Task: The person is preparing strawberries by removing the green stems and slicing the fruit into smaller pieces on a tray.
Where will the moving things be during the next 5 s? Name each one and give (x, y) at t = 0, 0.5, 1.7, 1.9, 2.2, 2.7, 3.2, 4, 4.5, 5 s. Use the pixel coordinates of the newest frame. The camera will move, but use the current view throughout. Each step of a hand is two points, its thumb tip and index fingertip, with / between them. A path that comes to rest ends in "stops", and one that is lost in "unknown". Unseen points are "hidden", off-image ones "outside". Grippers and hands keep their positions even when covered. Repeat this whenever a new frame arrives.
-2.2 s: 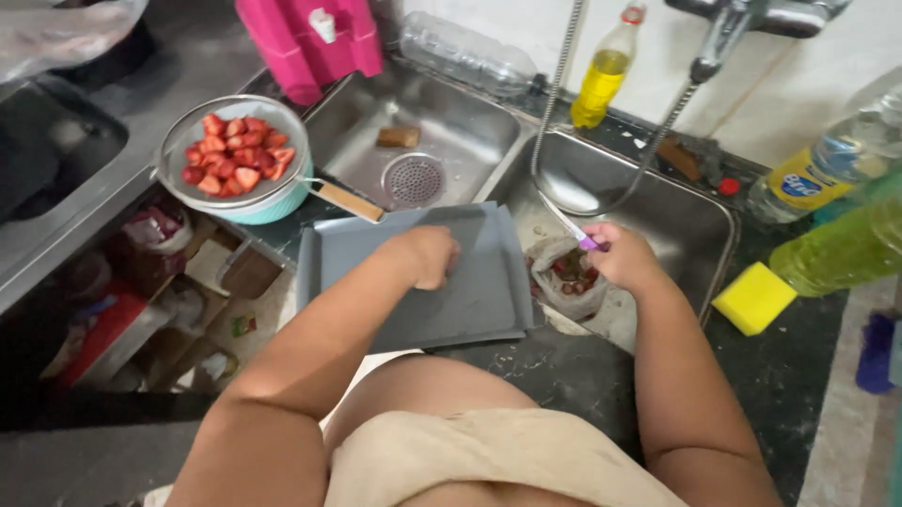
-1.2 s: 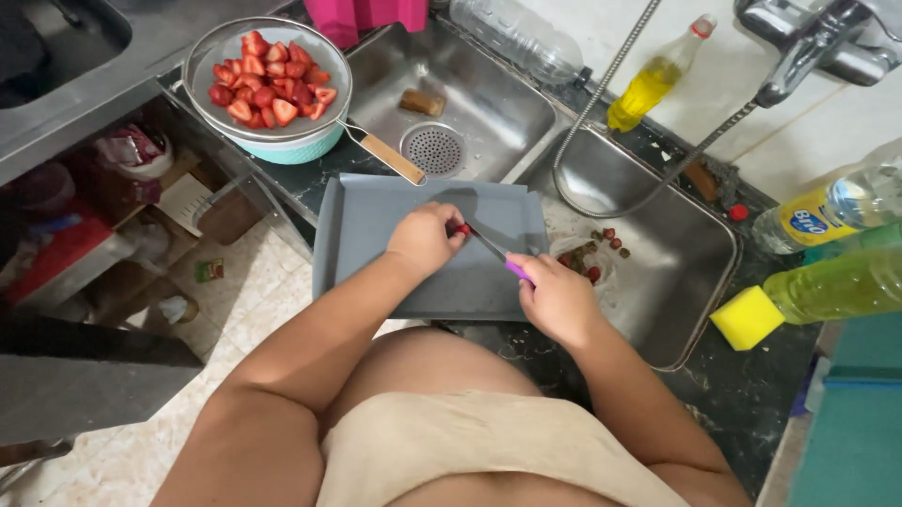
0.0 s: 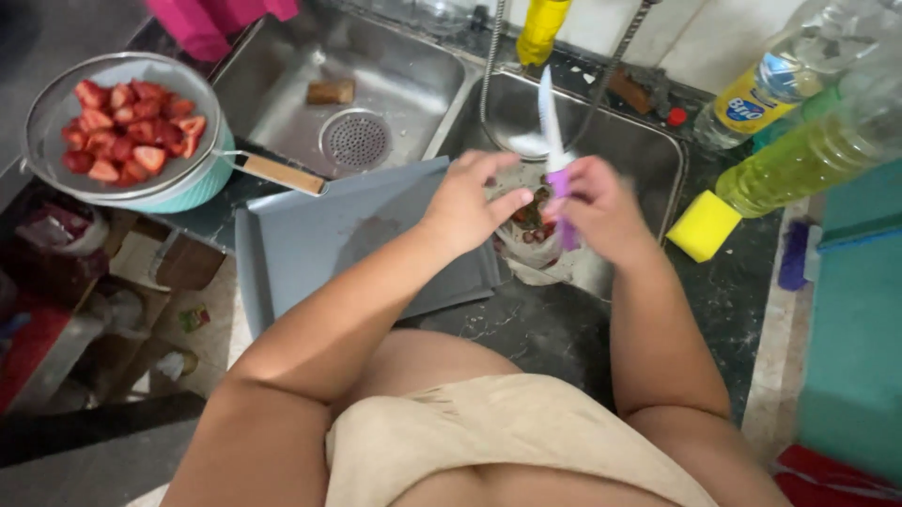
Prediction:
purple-handled knife: (555, 158) (388, 201) (383, 202) (382, 203) (384, 206) (390, 204) (435, 192) (469, 184) (508, 166) (486, 165)
strawberry: hidden hidden hidden hidden hidden (511, 154) (459, 175) (480, 171) (468, 156) (465, 163)
clear plastic bag: (533, 232) (526, 225) (526, 215) (520, 215) (522, 224) (516, 245) stops
left hand: (527, 195)/(515, 162) (394, 198)/(396, 202) (388, 206)/(389, 206) (389, 207)/(389, 207) (389, 209)/(390, 209) (398, 208)/(388, 200) (454, 178)/(453, 177) (469, 162)/(474, 173) (468, 169)/(477, 149) (458, 167)/(469, 149)
right hand: (553, 206)/(558, 181) (521, 204)/(532, 207) (499, 237)/(496, 227) (492, 229)/(492, 218) (493, 237)/(502, 223) (511, 157)/(508, 140) (463, 186)/(458, 158) (492, 137)/(477, 142) (516, 124)/(502, 123) (467, 177)/(478, 161)

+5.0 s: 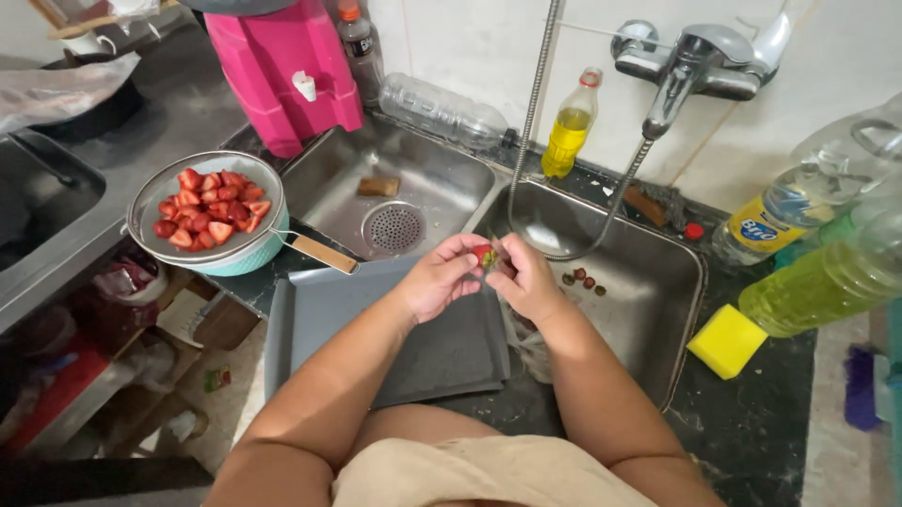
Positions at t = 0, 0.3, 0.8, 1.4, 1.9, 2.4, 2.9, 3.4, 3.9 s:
purple-handled knife: (503, 258) (504, 250) hidden hidden (602, 318) (449, 281) (440, 321) (419, 320) (414, 317)
strawberry: (483, 255) (490, 254) (483, 256) (465, 259) (401, 300) (385, 303) (394, 307) stops
left hand: (477, 258)/(488, 243) (483, 259)/(492, 243) (482, 261)/(484, 247) (460, 266)/(466, 253) (401, 314)/(402, 301) (386, 313)/(376, 293) (398, 313)/(391, 304) stops
right hand: (485, 268)/(496, 254) (484, 266)/(503, 258) (484, 263)/(503, 269) (500, 268)/(514, 284) (536, 309)/(565, 301) (463, 293)/(444, 274) (451, 331)/(438, 313) (446, 339)/(428, 320) (438, 342)/(421, 325)

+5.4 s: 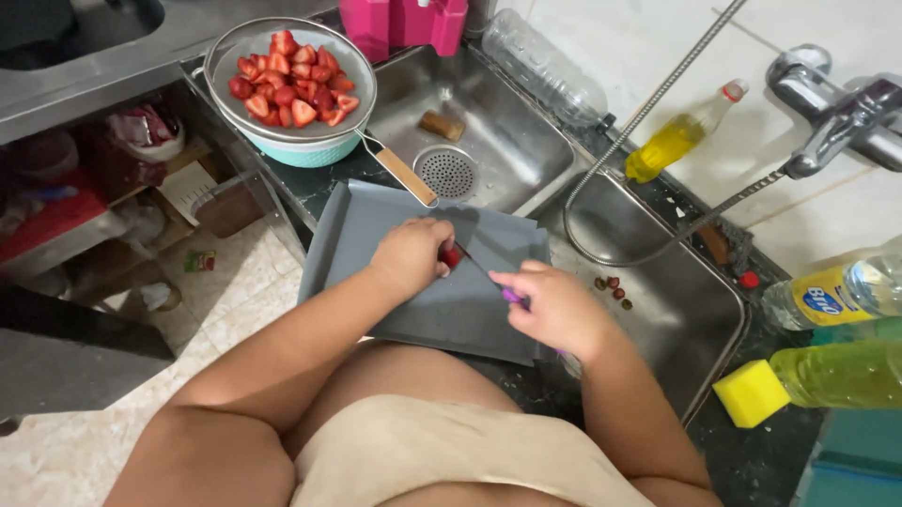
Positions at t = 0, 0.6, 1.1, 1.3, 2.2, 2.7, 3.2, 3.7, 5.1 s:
purple-handled knife: (499, 286) (495, 292) (490, 293) (485, 291) (598, 258) (617, 300) (608, 305) (624, 291) (674, 247)
left hand: (446, 269)/(443, 248) (448, 276)/(454, 261) (450, 280)/(455, 260) (449, 280)/(454, 261) (457, 288)/(479, 257) (496, 253)/(489, 254) (265, 44)/(260, 31) (429, 91)/(434, 66) (644, 289)/(629, 286)
right hand: (517, 308)/(494, 282) (515, 315)/(499, 296) (507, 313)/(488, 294) (500, 311)/(479, 290) (603, 287)/(598, 248) (614, 294)/(609, 283) (602, 303)/(596, 305) (602, 309)/(618, 297) (662, 246)/(653, 244)

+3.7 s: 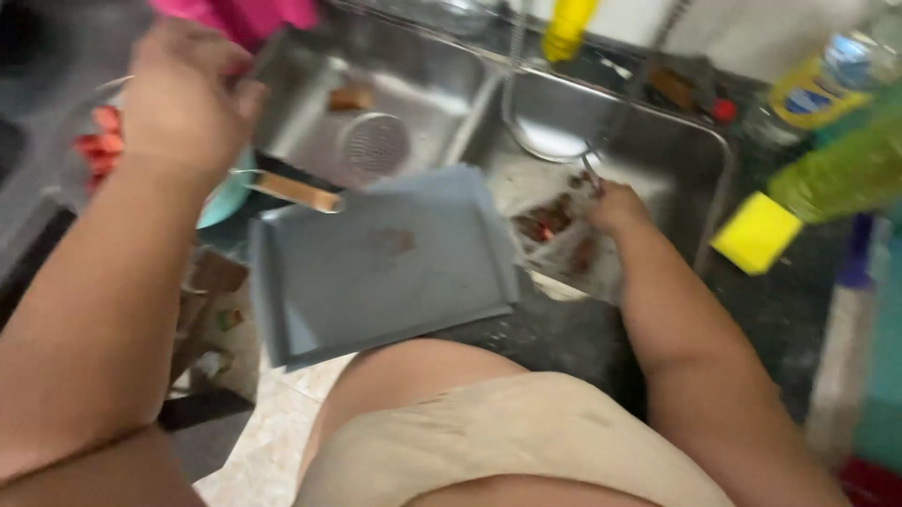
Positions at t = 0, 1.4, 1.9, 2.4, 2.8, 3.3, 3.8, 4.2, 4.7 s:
purple-handled knife: (595, 183) (611, 125) (419, 202) (397, 214) (397, 210) (393, 213) (405, 207) (410, 205) (425, 200)
strawberry: hidden hidden hidden hidden hidden hidden (564, 188) (493, 220) (434, 255)
strawberry with green top: hidden hidden hidden hidden hidden hidden (579, 187) (508, 223) (445, 284)
clear plastic bag: (557, 232) (561, 225) (535, 226) (504, 252) (529, 242) (529, 273) stops
left hand: (265, 97)/(253, 68) (591, 187)/(579, 188) (417, 238)/(424, 248) (396, 248)/(404, 254) (396, 244)/(404, 249) (392, 247)/(400, 252) (406, 242)/(413, 254) (410, 243)/(408, 250) (428, 252)/(404, 208)
right hand: (579, 212)/(593, 192) (597, 130)/(588, 132) (560, 242)/(559, 228) (546, 250)/(538, 240) (570, 260)/(576, 242) (582, 222)/(573, 209) (567, 174)/(550, 170) (493, 245)/(474, 218) (431, 205)/(431, 203)

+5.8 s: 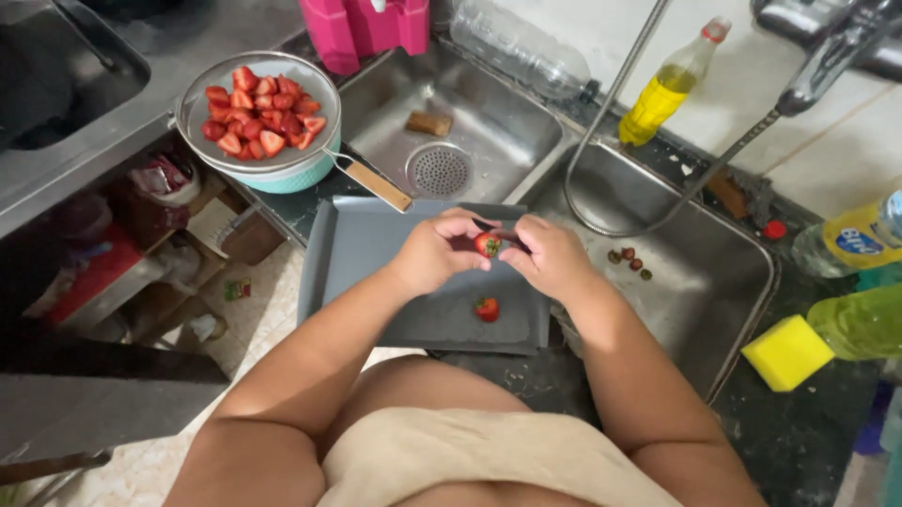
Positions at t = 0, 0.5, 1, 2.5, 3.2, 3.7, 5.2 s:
purple-handled knife: (507, 235) (509, 240) (509, 241) (587, 238) (481, 270) (473, 271) (487, 277)
strawberry: (488, 245) (491, 248) (493, 248) (433, 254) stops
left hand: (496, 266)/(492, 233) (499, 272)/(490, 243) (502, 272)/(500, 230) (431, 267)/(443, 243) (444, 257)/(438, 247) stops
right hand: (498, 250)/(521, 242) (502, 249)/(531, 251) (498, 255)/(523, 256) (597, 257)/(589, 231) (501, 286)/(484, 257) (505, 299)/(479, 278) (510, 295)/(492, 280)

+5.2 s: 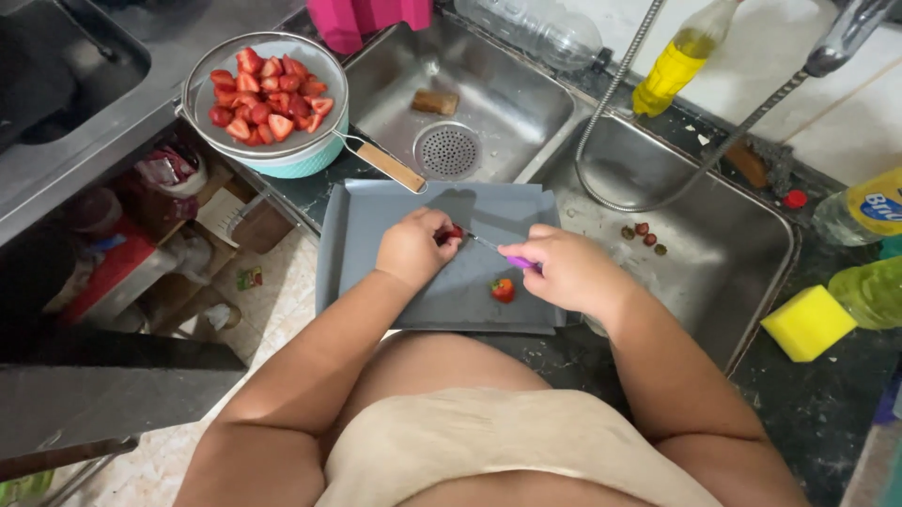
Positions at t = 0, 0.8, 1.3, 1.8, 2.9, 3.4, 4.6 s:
purple-handled knife: (506, 255) (507, 253) (504, 255) (489, 255) (491, 259) (528, 206) (550, 197)
strawberry: (451, 234) (456, 229) (456, 231) (457, 232) (457, 228) (451, 229) (270, 83)
left hand: (456, 242)/(447, 231) (455, 242)/(447, 233) (456, 243)/(446, 237) (456, 245)/(446, 238) (457, 243)/(446, 239) (457, 248)/(453, 210) (278, 104)/(274, 85)
right hand: (530, 272)/(511, 257) (533, 270)/(510, 255) (530, 270)/(508, 256) (516, 274)/(492, 261) (515, 277)/(491, 261) (551, 233)/(535, 202) (558, 212)/(550, 182)

